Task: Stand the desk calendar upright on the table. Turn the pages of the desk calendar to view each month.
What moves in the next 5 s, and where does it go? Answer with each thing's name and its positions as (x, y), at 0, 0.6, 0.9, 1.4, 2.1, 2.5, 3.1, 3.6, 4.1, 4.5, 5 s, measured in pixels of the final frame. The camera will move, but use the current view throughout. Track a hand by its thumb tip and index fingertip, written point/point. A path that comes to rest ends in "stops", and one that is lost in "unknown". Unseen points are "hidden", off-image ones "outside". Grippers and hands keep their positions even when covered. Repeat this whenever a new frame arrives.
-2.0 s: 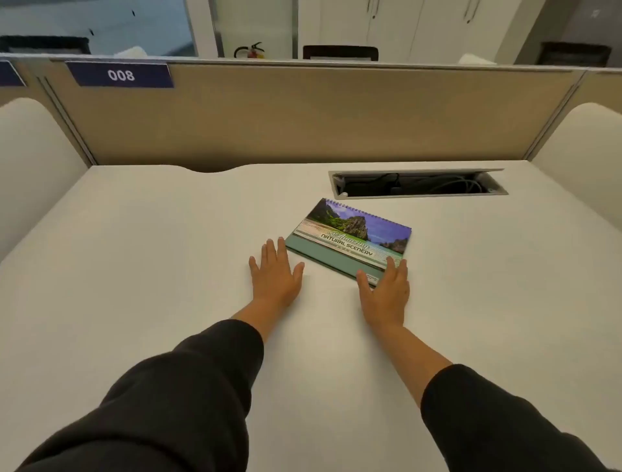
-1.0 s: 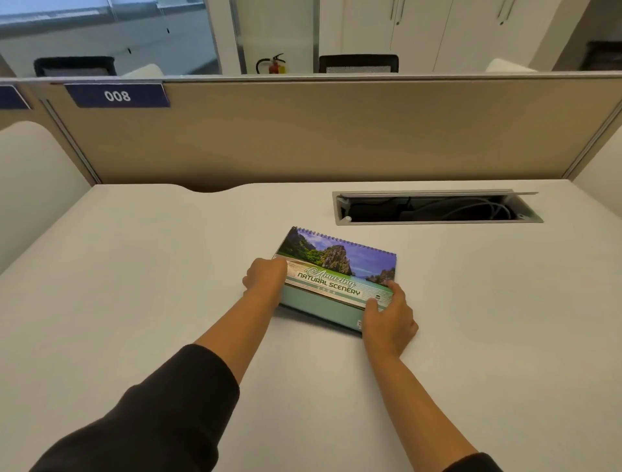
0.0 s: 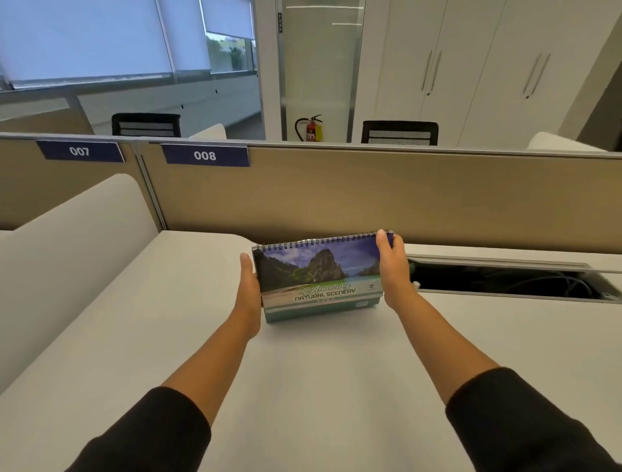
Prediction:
spiral-bound scenic desk calendar: (321, 277) (319, 269) (321, 266) (324, 253) (324, 253) (324, 253) (324, 254) (327, 253) (330, 253) (329, 253) (336, 258)
left hand: (247, 254)/(283, 257) (258, 271)/(279, 278) (266, 267)/(280, 274) (272, 255)/(287, 260) (275, 285)/(269, 273) (275, 285)/(269, 274) (279, 293)/(271, 281) (284, 305)/(271, 279) (282, 296)/(285, 285) (275, 272)/(274, 273) (308, 233)/(287, 234)
right hand: (380, 231)/(374, 238) (376, 271)/(373, 273) (370, 269)/(364, 277) (369, 264)/(368, 267) (382, 280)/(381, 269) (385, 283)/(381, 273) (380, 289)/(381, 280) (377, 271)/(383, 275) (396, 266)/(397, 264) (399, 254)/(391, 257) (410, 262)/(397, 267)

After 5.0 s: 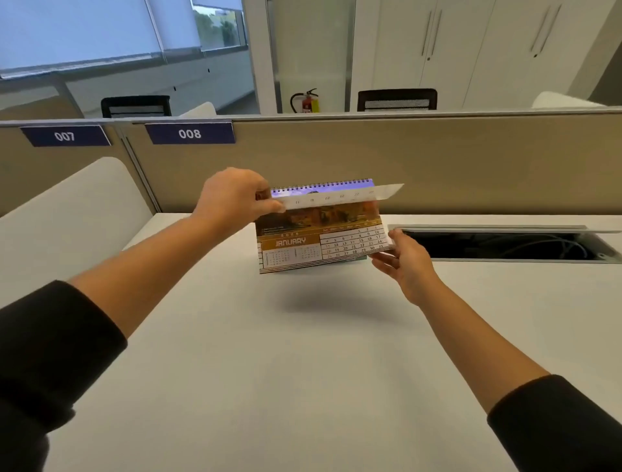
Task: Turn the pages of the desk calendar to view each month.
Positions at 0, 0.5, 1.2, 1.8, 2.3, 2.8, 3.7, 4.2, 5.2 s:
left hand: (288, 203)/(269, 205) (265, 144)/(244, 128) (291, 229)/(285, 197) (256, 233)/(260, 219) (255, 155)/(240, 145) (245, 228)/(238, 228) (273, 254)/(268, 243) (257, 249)/(264, 252) (242, 248)/(265, 254)
right hand: (396, 229)/(383, 235) (376, 247)/(370, 244) (378, 231)/(368, 236) (393, 213)/(376, 213) (399, 232)/(384, 237) (383, 241)/(383, 246) (365, 249)/(362, 235) (375, 244)/(374, 247) (390, 155)/(353, 160)

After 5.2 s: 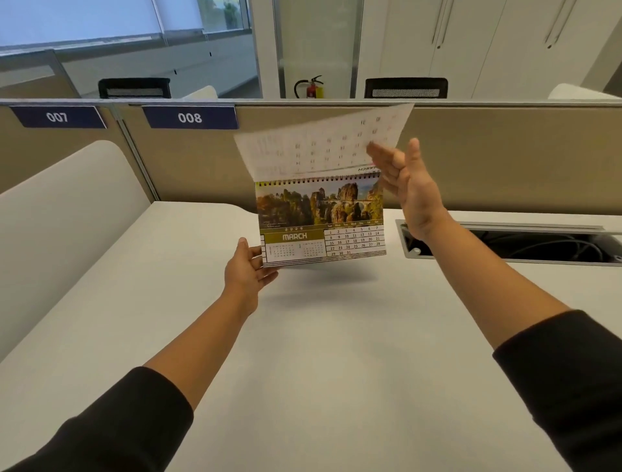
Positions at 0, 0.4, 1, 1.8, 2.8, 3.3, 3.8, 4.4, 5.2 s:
left hand: (243, 241)/(268, 248) (249, 242)/(271, 249) (252, 244)/(269, 247) (252, 243)/(270, 247) (241, 238)/(273, 244) (269, 252)/(275, 249) (273, 242)/(276, 247) (277, 233)/(276, 242) (231, 220)/(280, 234)
right hand: (408, 145)/(366, 150) (371, 155)/(363, 153) (387, 248)/(384, 249) (384, 245)/(389, 245) (403, 142)/(349, 149) (378, 155)/(362, 164) (381, 234)/(379, 236) (389, 222)/(389, 228) (432, 148)/(374, 158)

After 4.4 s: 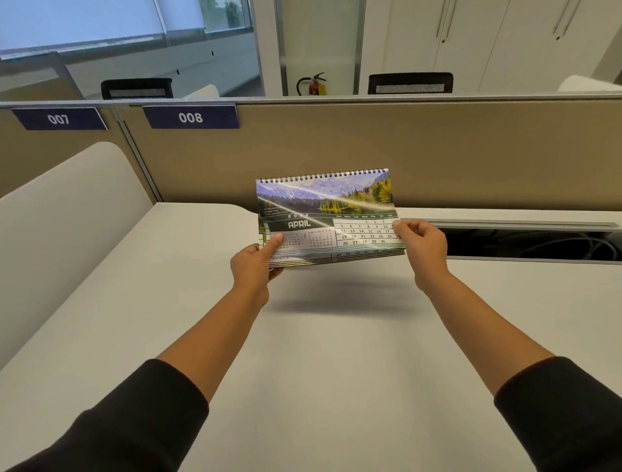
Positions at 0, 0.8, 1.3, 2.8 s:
left hand: (279, 235)/(278, 243) (232, 222)/(282, 235) (263, 229)/(274, 235) (233, 236)/(273, 243)
right hand: (395, 222)/(394, 228) (440, 145)/(379, 155) (414, 115)/(375, 125) (454, 172)/(375, 182)

